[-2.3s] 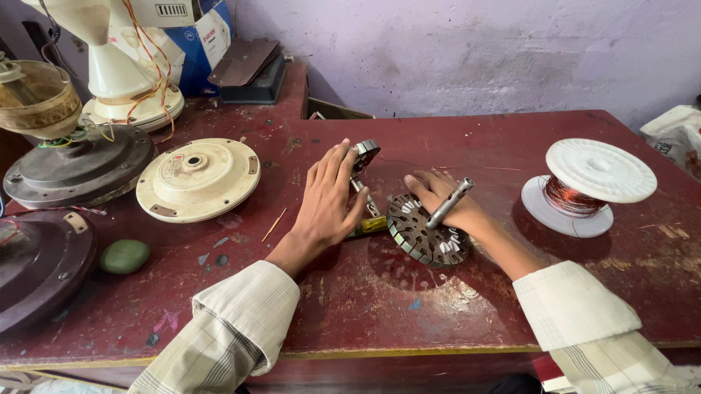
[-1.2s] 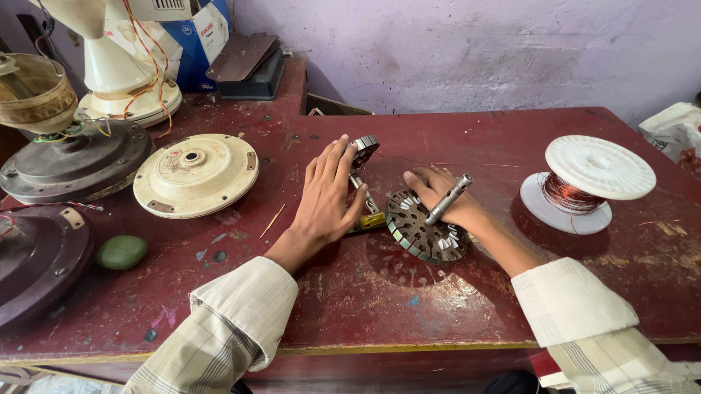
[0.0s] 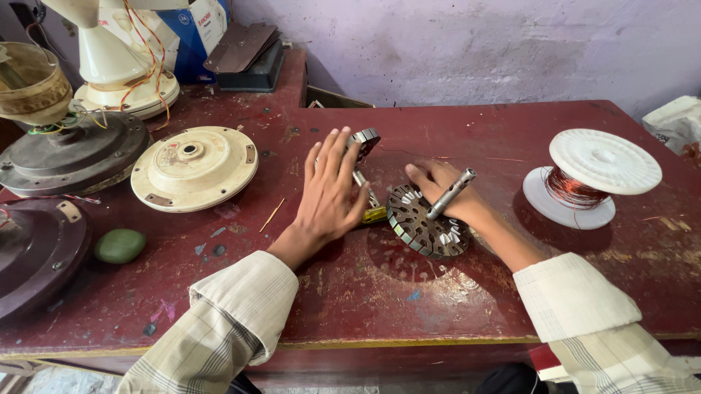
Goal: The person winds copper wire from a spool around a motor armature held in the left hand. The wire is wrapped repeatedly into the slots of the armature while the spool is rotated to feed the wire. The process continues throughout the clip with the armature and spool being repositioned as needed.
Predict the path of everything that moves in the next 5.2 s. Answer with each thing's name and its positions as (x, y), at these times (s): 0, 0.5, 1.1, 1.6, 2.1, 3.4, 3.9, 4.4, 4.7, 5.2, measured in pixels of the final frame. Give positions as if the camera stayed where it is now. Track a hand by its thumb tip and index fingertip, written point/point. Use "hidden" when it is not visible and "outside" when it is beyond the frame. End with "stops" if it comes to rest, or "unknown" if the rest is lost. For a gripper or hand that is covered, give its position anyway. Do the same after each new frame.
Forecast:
copper-wound armature with steel shaft: (364, 143) (343, 154) (344, 155) (322, 144) (299, 147) (318, 147) (356, 166) (359, 166) stops
armature with white slot liners: (427, 220) (428, 219) (430, 213) (430, 210) (442, 205) (462, 211) (470, 207) (473, 200) (473, 200) (465, 203)
yellow tester screwdriver: (375, 214) (376, 213) (378, 212) (378, 195) stops
left hand: (365, 184)/(354, 141) (390, 209)/(397, 187) (381, 212)/(375, 176) (357, 190)/(344, 162) (351, 191)/(322, 170) (324, 156)/(317, 134) (359, 181)/(362, 155) (360, 177)/(349, 148) (361, 182)/(352, 148) (361, 183)/(352, 148)
right hand: (407, 166)/(417, 161) (496, 126)/(462, 171) (472, 153)/(475, 188) (472, 153)/(476, 187) (463, 151)/(471, 189) (445, 162)/(466, 188) (468, 146)/(477, 176) (466, 152)/(479, 140) (555, 186)/(601, 136) (457, 165)/(466, 181)

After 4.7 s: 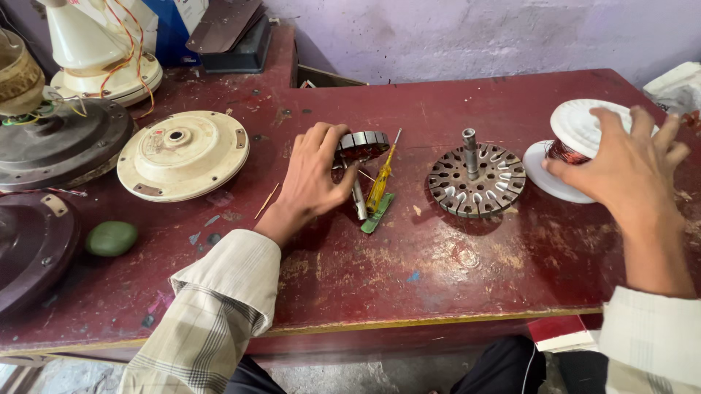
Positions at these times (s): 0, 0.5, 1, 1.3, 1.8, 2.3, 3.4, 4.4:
armature with white slot liners: (475, 180) (464, 184) (508, 76) (462, 91) (438, 145) (455, 133) stops
white spool of copper wire: (582, 144) (582, 144) (582, 144) (582, 144) (582, 144) (582, 144) (471, 112) (346, 237)
left hand: (356, 166)/(345, 129) (356, 167)/(345, 130) (357, 160)/(345, 131) (355, 162)/(346, 131) (357, 160)/(346, 129) (357, 161)/(346, 129) (343, 140)/(342, 108) (360, 154)/(350, 172)
right hand: (555, 165)/(604, 111) (455, 145)/(464, 161) (563, 3)/outside (482, 28)/(474, 48) (440, 98)/(447, 118) (445, 124)/(457, 106) (520, 153)/(522, 140) (446, 148)/(450, 132)

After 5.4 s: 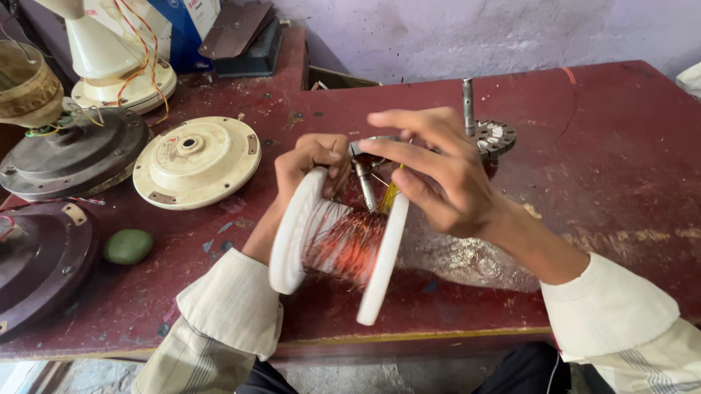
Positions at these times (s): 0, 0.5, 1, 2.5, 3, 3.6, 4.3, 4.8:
white spool of copper wire: (342, 241) (292, 177) (349, 281) (325, 305) (251, 202) (335, 340) (265, 170) (346, 273)
left hand: (327, 151)/(324, 172) (215, 114)/(226, 126) (353, 196)/(343, 185) (297, 229)/(289, 243) (123, 201)/(168, 196) (343, 254)/(337, 264) (198, 153)/(212, 171) (342, 178)/(332, 212)
right hand: (399, 171)/(388, 158) (352, 241)/(361, 242) (413, 186)/(413, 175) (392, 213)/(386, 211) (361, 253)/(361, 250) (389, 233)/(393, 225) (388, 219)/(379, 222) (392, 202)/(394, 194)

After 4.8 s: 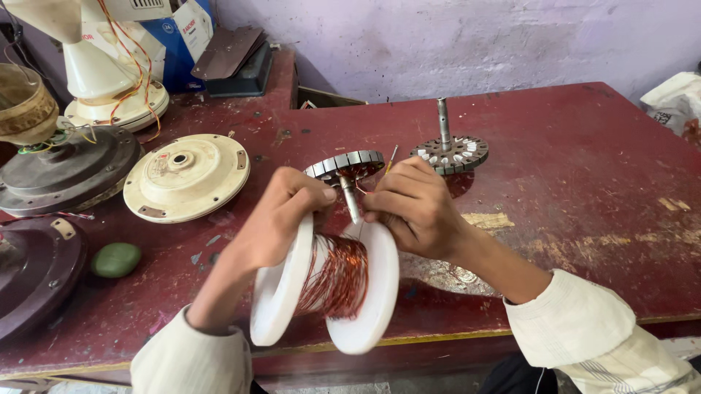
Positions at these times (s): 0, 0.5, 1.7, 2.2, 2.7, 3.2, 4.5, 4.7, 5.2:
copper-wound armature with steel shaft: (345, 167) (345, 167) (345, 167) (330, 171) (355, 165) (341, 159) (344, 166) stops
white spool of copper wire: (329, 278) (285, 214) (357, 246) (452, 210) (448, 216) (428, 199) stops
left hand: (323, 190)/(315, 222) (246, 172)/(260, 206) (296, 194)/(313, 211) (354, 217)/(370, 170) (352, 195)/(354, 162) (330, 162)/(337, 153) (353, 181)/(343, 149) (345, 181)/(346, 149) (355, 180)/(347, 151)
right hand: (370, 211)/(372, 204) (364, 238)/(335, 204) (418, 283)/(356, 169) (522, 215)/(429, 146) (472, 252)/(411, 153) (366, 199)/(387, 191) (364, 218)/(350, 217) (398, 239)/(389, 234) (406, 140)/(403, 142)

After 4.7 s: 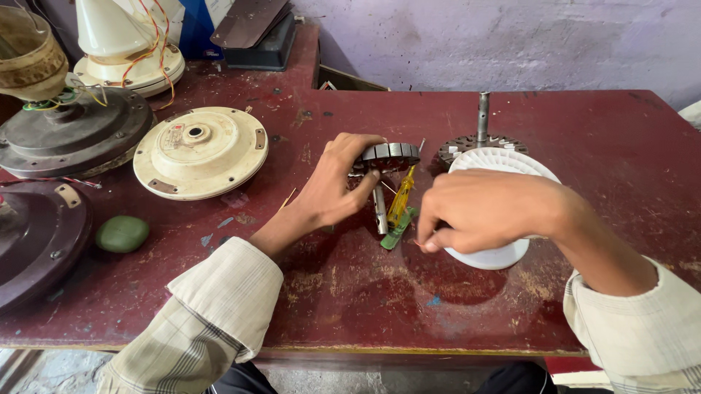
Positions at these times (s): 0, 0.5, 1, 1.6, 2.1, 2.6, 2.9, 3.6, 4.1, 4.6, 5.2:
copper-wound armature with steel shaft: (383, 158) (383, 158) (383, 158) (369, 161) (383, 159) (383, 159) (384, 158) (383, 159) (371, 159) (364, 159) (381, 155)
loose strand of copper wire: hidden hidden hidden hidden hidden (426, 78) (402, 115) (411, 154) (416, 174) (358, 216) (363, 227)
left hand: (376, 175)/(381, 139) (386, 174)/(382, 142) (388, 175)/(382, 134) (386, 175)/(378, 140) (389, 183)/(383, 141) (386, 176)/(382, 136) (387, 170)/(380, 139) (389, 173)/(371, 141) (384, 172)/(371, 140) (377, 175)/(375, 142) (382, 182)/(381, 139)
right hand: (433, 247)/(421, 238) (457, 137)/(448, 139) (423, 154)/(421, 167) (404, 162)/(390, 168) (495, 207)/(484, 219) (509, 51)/(482, 54) (486, 129)/(444, 109) (513, 250)/(451, 287) (413, 196)/(388, 151) (375, 177)/(368, 157) (391, 193)/(372, 193)

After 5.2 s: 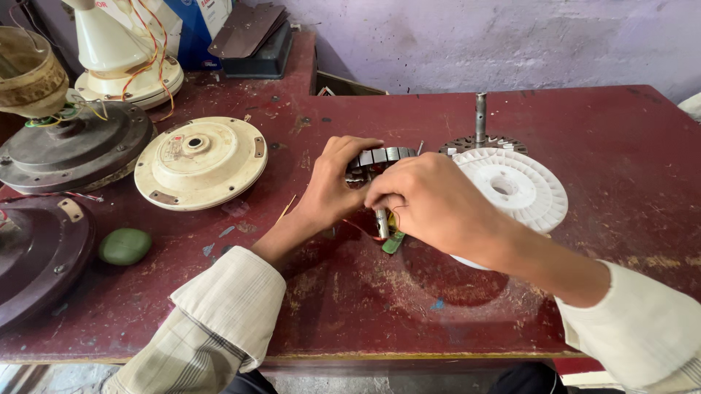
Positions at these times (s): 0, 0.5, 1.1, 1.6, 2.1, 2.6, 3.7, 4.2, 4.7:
loose strand of copper wire: (361, 231) (453, 71) (474, 33) (479, 57) (533, 56) (617, 66) (611, 155) (670, 277) (657, 115)
left hand: (380, 185)/(378, 143) (388, 179)/(378, 142) (388, 177)/(370, 142) (380, 186)/(376, 147) (387, 179)/(378, 141) (393, 184)/(394, 136) (390, 170)/(389, 138) (393, 193)/(388, 147) (362, 191)/(354, 145)
right hand: (389, 196)/(370, 197) (467, 101)/(458, 103) (432, 109)/(437, 107) (377, 186)/(377, 182) (500, 156)/(489, 157) (505, 54)/(528, 63) (511, 127)/(554, 149) (549, 253)/(613, 281) (586, 173)/(549, 82)

